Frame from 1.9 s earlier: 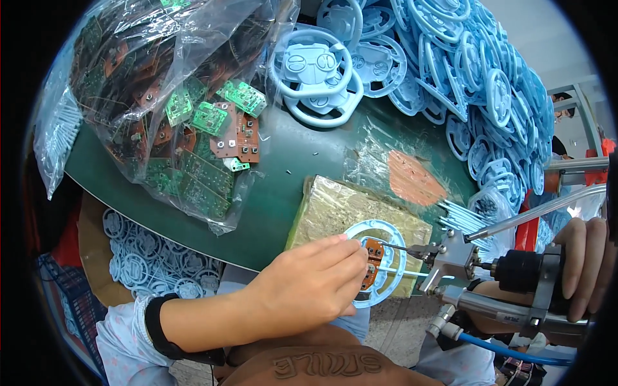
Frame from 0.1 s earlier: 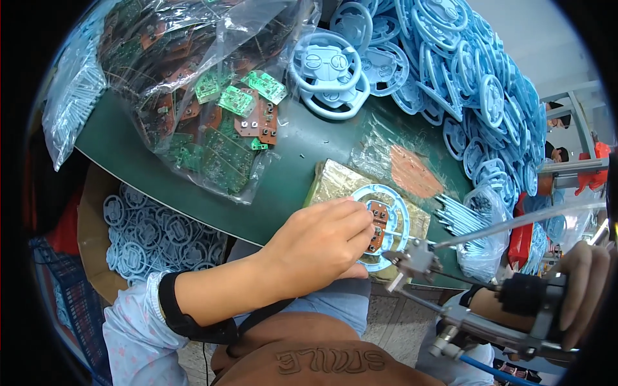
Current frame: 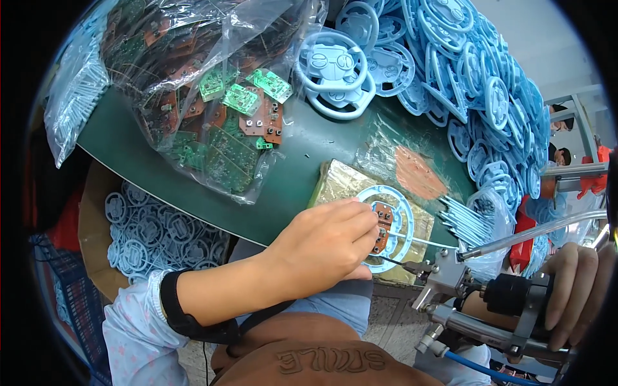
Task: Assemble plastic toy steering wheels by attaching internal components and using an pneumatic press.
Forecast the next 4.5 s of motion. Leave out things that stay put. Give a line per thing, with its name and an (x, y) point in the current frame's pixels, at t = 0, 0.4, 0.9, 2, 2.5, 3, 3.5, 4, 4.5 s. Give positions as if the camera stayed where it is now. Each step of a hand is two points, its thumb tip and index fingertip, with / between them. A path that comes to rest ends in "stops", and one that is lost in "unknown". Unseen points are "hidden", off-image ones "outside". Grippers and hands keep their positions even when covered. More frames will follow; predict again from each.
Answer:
black pneumatic screwdriver: (512, 295) (496, 279) hidden (578, 110) stops
blue steering wheel back shell: (381, 229) (380, 227) (374, 231) (370, 229) (387, 247) (383, 253) (379, 245) (387, 220) (387, 236)
blue steering wheel front cover: (331, 64) (331, 64) (332, 57) (412, 231) (410, 249) (403, 256) (399, 247) (413, 222) (413, 241)
thin blue antenna rod: (423, 241) (412, 237) (422, 238) hidden (446, 230) (445, 235) (447, 228) (485, 138) (498, 185)
left hand: (362, 275)/(374, 233) (362, 275)/(373, 232) (323, 91)/(325, 77) (349, 206)/(346, 202) (379, 244)/(384, 234) (381, 269)/(375, 252) (368, 265)/(370, 218) (384, 254)/(376, 192) (367, 259)/(373, 203)

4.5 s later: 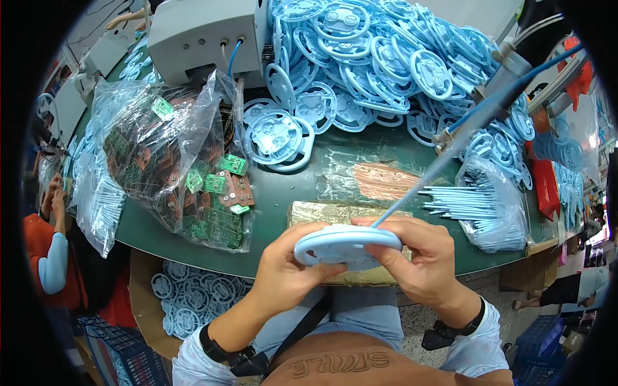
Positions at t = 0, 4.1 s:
black pneumatic screwdriver: (521, 53) (427, 214)
blue steering wheel front cover: (348, 246) (332, 245)
left hand: (340, 271)/(331, 225) (338, 276)/(368, 256)
right hand: (369, 252)/(363, 229) (581, 174)/outside

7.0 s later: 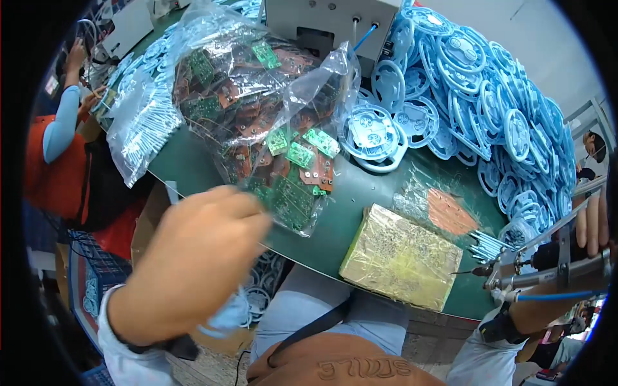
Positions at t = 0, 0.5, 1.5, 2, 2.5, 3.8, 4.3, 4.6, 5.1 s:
black pneumatic screwdriver: (555, 255) (580, 191) (592, 130) stops
blue steering wheel back shell: hidden (505, 173) (476, 174) (487, 198) (429, 260) (421, 249) (417, 254) (409, 262) (417, 266)
brown circuit board: hidden hidden (367, 258) (366, 261) (357, 243) (423, 163) (259, 195) (331, 248) (321, 239)
left hand: (262, 258)/(263, 245) (344, 153)/(344, 147) (360, 263)/(367, 255) (361, 265)/(367, 259) (354, 246)/(361, 238) (430, 196)/(429, 183) (250, 199)/(254, 189) (327, 249)/(335, 240) (315, 240)/(321, 233)

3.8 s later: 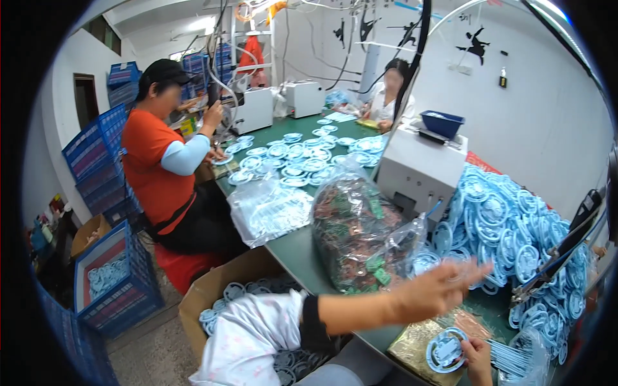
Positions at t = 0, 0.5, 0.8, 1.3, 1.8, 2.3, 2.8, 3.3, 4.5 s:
blue steering wheel back shell: (447, 350) (444, 353) (437, 356) (443, 350) (443, 350) (435, 355) stops
brown circuit board: (454, 280) (366, 286) (391, 332) (385, 326) (402, 336) (416, 366) (417, 366) (419, 366) (435, 356)
thin blue antenna rod: hidden hidden hidden hidden (488, 361) (458, 368) (456, 374) stops
left hand: (455, 296)/(456, 290) (359, 287)/(365, 282) (388, 332)/(394, 327) (381, 326)/(386, 322) (397, 337)/(405, 332) (408, 365)/(419, 363) (409, 365)/(420, 364) (412, 366)/(422, 364) (424, 364)/(435, 357)
right hand: (463, 345)/(458, 340) (456, 341)/(453, 341) (448, 344)/(449, 337) (500, 358)/(503, 355) (489, 365)/(493, 362) (467, 374)/(470, 368) (451, 379)/(456, 372) stops

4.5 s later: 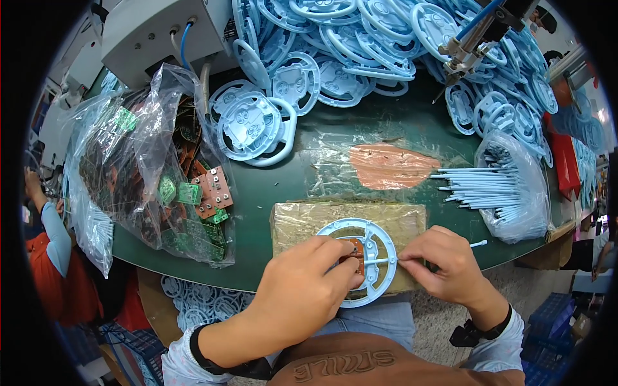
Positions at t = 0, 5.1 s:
black pneumatic screwdriver: (497, 19) (341, 361)
thin blue antenna rod: (415, 256) (411, 243)
left hand: (345, 280)/(353, 265) (358, 303)/(350, 257)

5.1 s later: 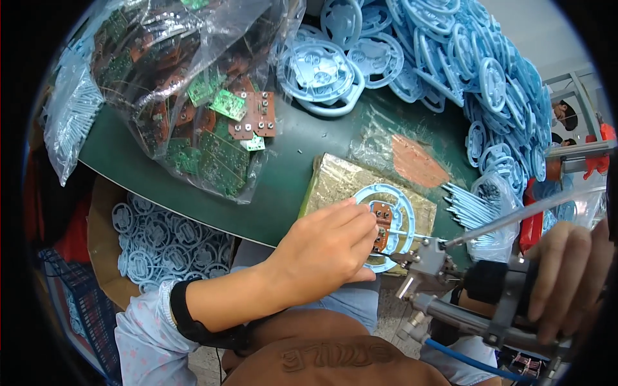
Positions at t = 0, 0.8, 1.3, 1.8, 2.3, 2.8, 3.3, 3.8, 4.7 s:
black pneumatic screwdriver: (494, 282) (592, 152) (585, 92) stops
blue steering wheel back shell: (380, 228) (383, 236) (383, 236) (381, 233) (403, 239) (415, 251) (385, 244) (394, 237) (356, 208)
thin blue antenna rod: (420, 236) (427, 237) (427, 237) (441, 232) (455, 226) (452, 223) (439, 231) (476, 189) (441, 73)
blue steering wheel front cover: (314, 69) (333, 55) (458, 66) (448, 252) (451, 254) (471, 269) (414, 274) (407, 270) (384, 214)
left hand: (369, 279)/(377, 232) (346, 85)/(326, 80) (383, 93)/(368, 66) (346, 214)/(339, 215) (381, 240)/(387, 222) (394, 257)/(402, 243) (382, 243)/(370, 230) (370, 255)/(382, 209) (335, 240)/(334, 179)

